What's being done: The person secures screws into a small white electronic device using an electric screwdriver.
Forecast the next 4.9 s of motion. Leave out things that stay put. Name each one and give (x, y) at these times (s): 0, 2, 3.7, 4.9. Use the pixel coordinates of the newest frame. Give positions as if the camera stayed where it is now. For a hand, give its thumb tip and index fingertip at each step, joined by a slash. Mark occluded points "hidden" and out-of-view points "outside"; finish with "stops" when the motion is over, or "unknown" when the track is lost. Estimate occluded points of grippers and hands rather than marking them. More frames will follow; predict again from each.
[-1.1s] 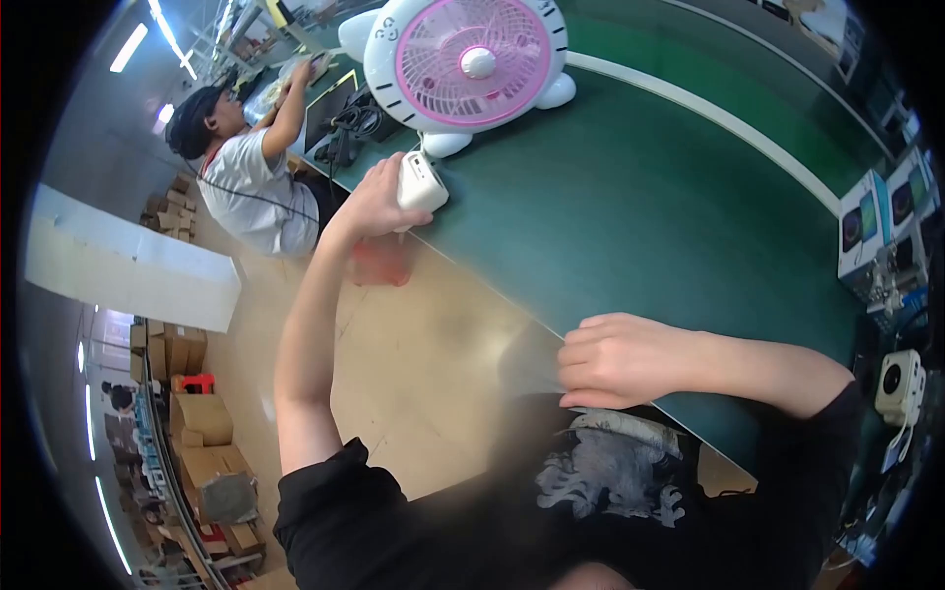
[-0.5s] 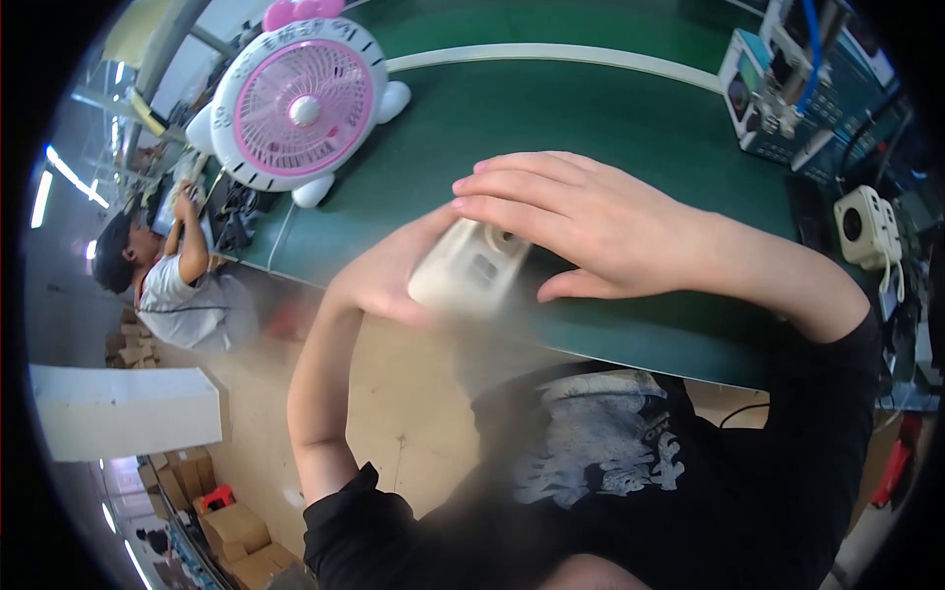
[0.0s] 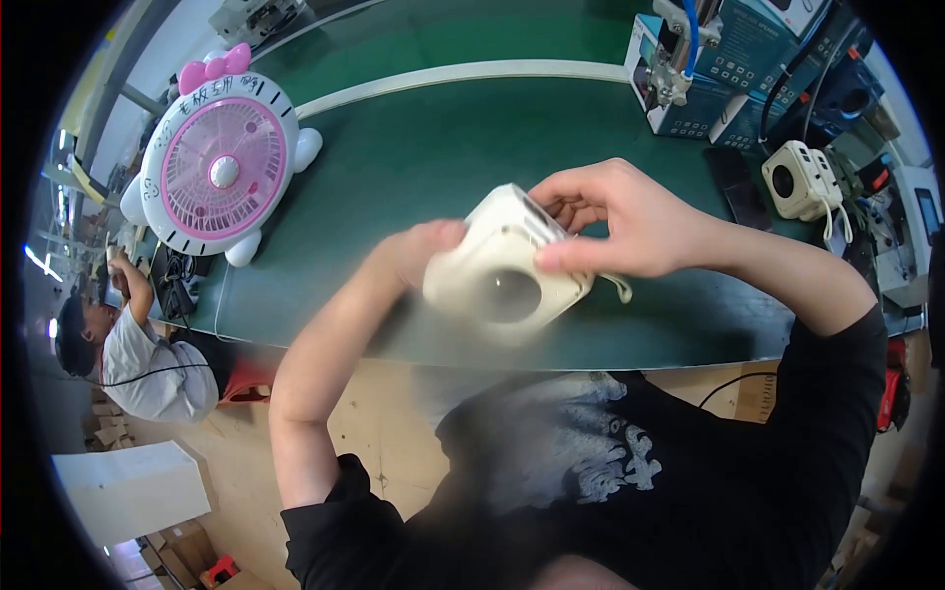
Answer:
cream portable speaker with strap: (506, 268) (576, 204) (588, 194) (583, 199)
electric screwdriver with blue hose: (682, 32) outside (636, 11) (708, 89)
left hand: (457, 221)/(505, 248) (570, 252)/(561, 162) (579, 240)/(565, 156) (577, 250)/(559, 170)

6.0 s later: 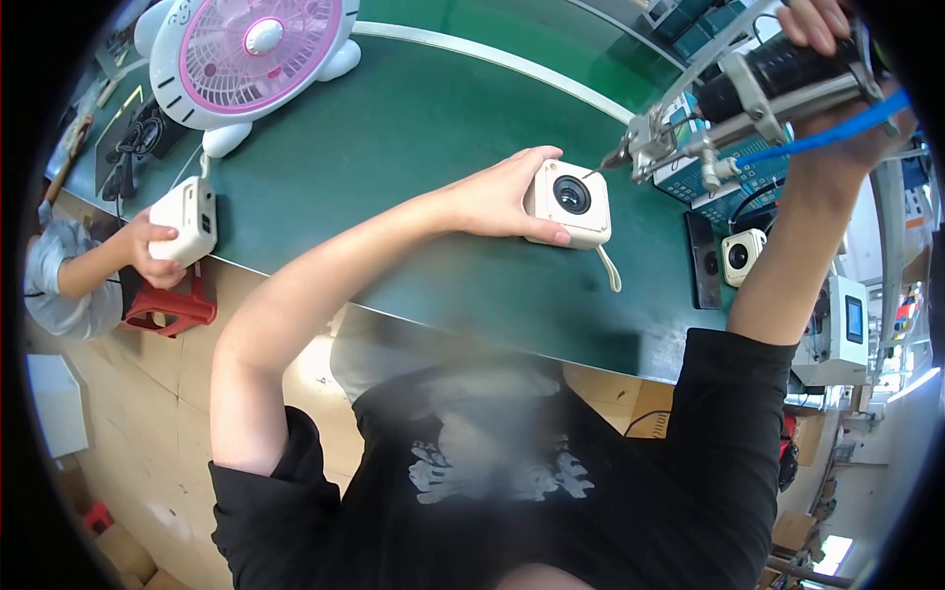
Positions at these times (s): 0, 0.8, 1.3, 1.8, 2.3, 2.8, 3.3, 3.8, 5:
cream portable speaker with strap: (570, 204) (578, 207) (572, 206) (578, 202) (576, 205) (566, 205) (577, 213) (555, 177) (533, 189)
electric screwdriver with blue hose: (754, 94) (680, 97) (678, 89) (770, 153) (710, 159) (691, 135) (752, 115) (759, 140) (759, 140)
left hand: (567, 245)/(552, 153) (574, 255)/(569, 164) (567, 251)/(564, 163) (568, 250)/(564, 158) (568, 252)/(562, 161) (557, 251)/(552, 165) (561, 249)/(587, 165) (546, 230)/(548, 131) (527, 246)/(532, 154)

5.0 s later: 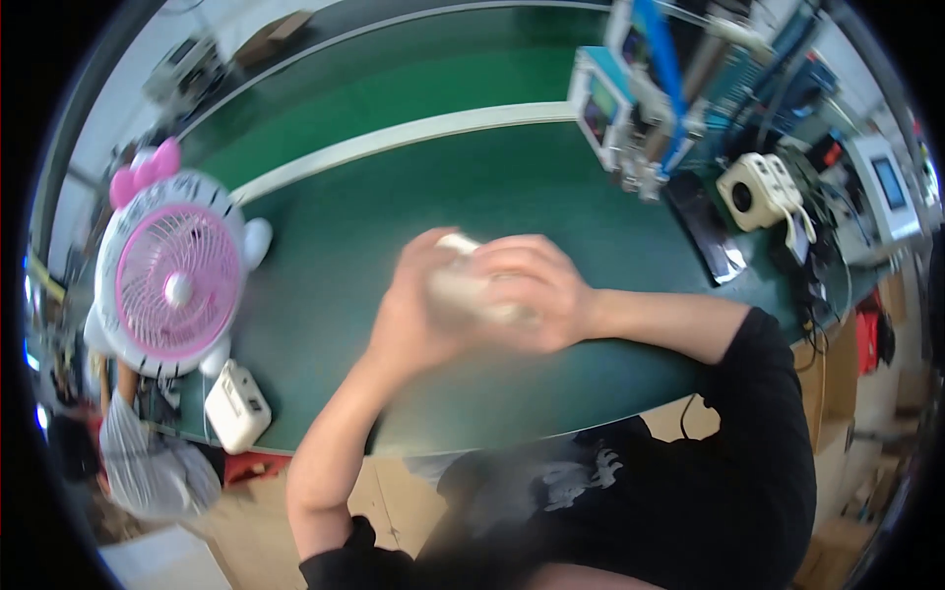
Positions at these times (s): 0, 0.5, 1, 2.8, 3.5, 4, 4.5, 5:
cream portable speaker with strap: (472, 280) (458, 279) (460, 278) (489, 281) (489, 275) (480, 252) stops
left hand: (499, 331)/(452, 247) (486, 329)/(437, 253) (489, 330)/(438, 254) (511, 322)/(465, 244) (508, 324)/(458, 235) (479, 290)/(446, 231) stops
right hand: (494, 326)/(485, 298) (483, 332)/(473, 304) (485, 330)/(474, 303) (506, 319)/(498, 289) (509, 312)/(509, 260) (513, 262)/(505, 214) (503, 237)/(500, 223) (512, 239)/(503, 225)

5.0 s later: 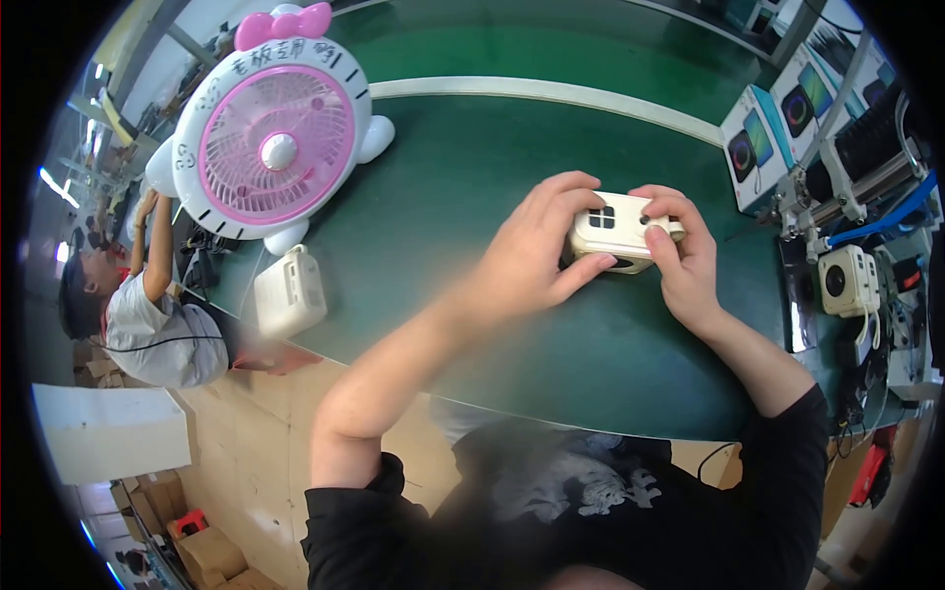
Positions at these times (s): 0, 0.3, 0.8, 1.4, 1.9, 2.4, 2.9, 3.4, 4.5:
left hand: (601, 262)/(596, 203) (617, 272)/(607, 211) (618, 281)/(609, 219) (609, 273)/(610, 223) (602, 272)/(607, 224) (605, 273)/(606, 222) (603, 276)/(600, 221) (605, 276)/(606, 226) (601, 276)/(592, 222)
right hand: (649, 232)/(645, 216) (656, 237)/(658, 222) (656, 235)/(661, 226) (649, 234)/(653, 226) (643, 237)/(647, 230) stops

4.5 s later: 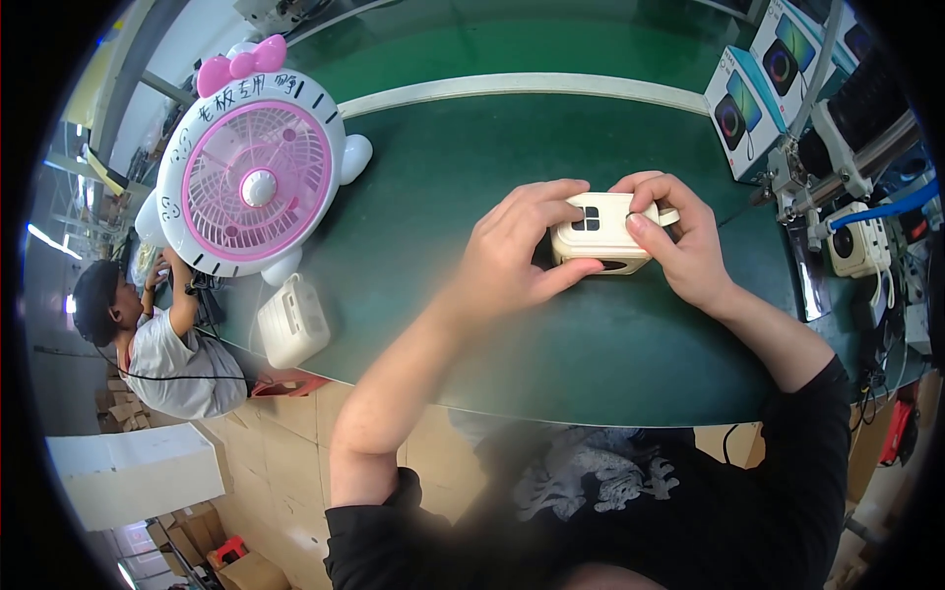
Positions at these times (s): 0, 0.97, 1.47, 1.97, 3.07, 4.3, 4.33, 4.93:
left hand: (595, 266)/(576, 212) (596, 264)/(576, 213) (597, 264)/(578, 213) (597, 264)/(577, 214) (592, 263)/(577, 206) (592, 266)/(580, 184) (593, 266)/(581, 184) (570, 264)/(559, 172)
right hand: (630, 222)/(634, 212) (628, 223)/(633, 212) (628, 223)/(632, 213) (628, 223)/(633, 212) (628, 221)/(631, 213) (632, 220)/(632, 210) (632, 220)/(634, 212) (600, 257)/(592, 192)

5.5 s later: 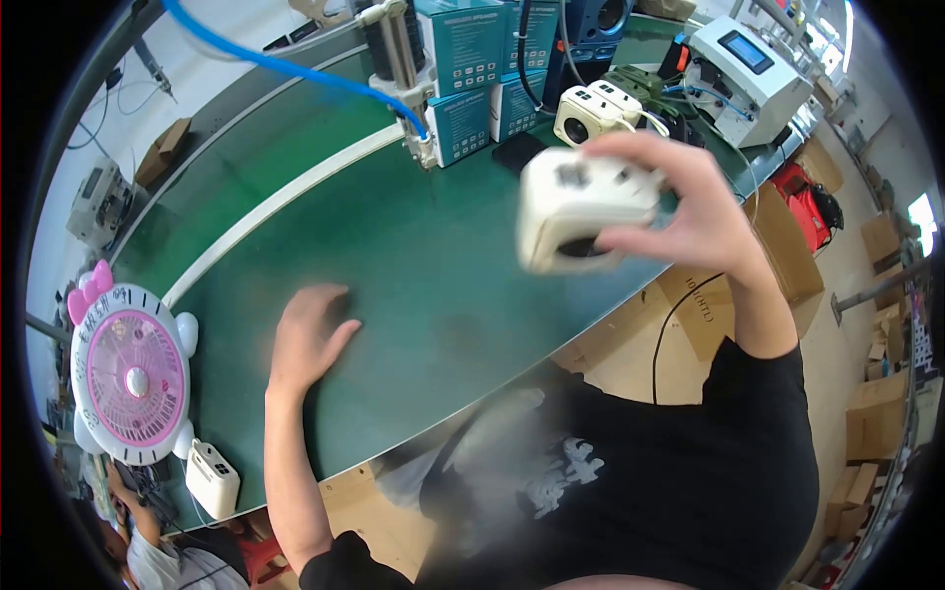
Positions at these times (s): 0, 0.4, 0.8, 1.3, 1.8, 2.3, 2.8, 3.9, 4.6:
cream portable speaker with strap: (585, 209) (638, 154) (635, 160) (632, 161) (634, 160) (601, 177) stops
cream portable speaker with strap: (213, 479) (213, 479) (213, 479) (213, 479) (213, 479) (213, 479) (213, 471) (338, 413) (376, 331)
left hand: (354, 325)/(341, 292) (355, 321)/(346, 295) (356, 323)/(347, 298) (357, 324)/(347, 302) (355, 325)/(347, 300) (371, 364)/(356, 334) (241, 501)/(191, 440) (361, 451)/(334, 341) (390, 376)/(364, 281)
right hand: (607, 238)/(589, 154) (643, 156)/(651, 114) (639, 167)/(650, 130) (641, 168)/(659, 140) (643, 163)/(660, 138) (563, 232)/(553, 226) (489, 281)/(480, 286) (398, 400)/(337, 400) (428, 351)/(382, 287)

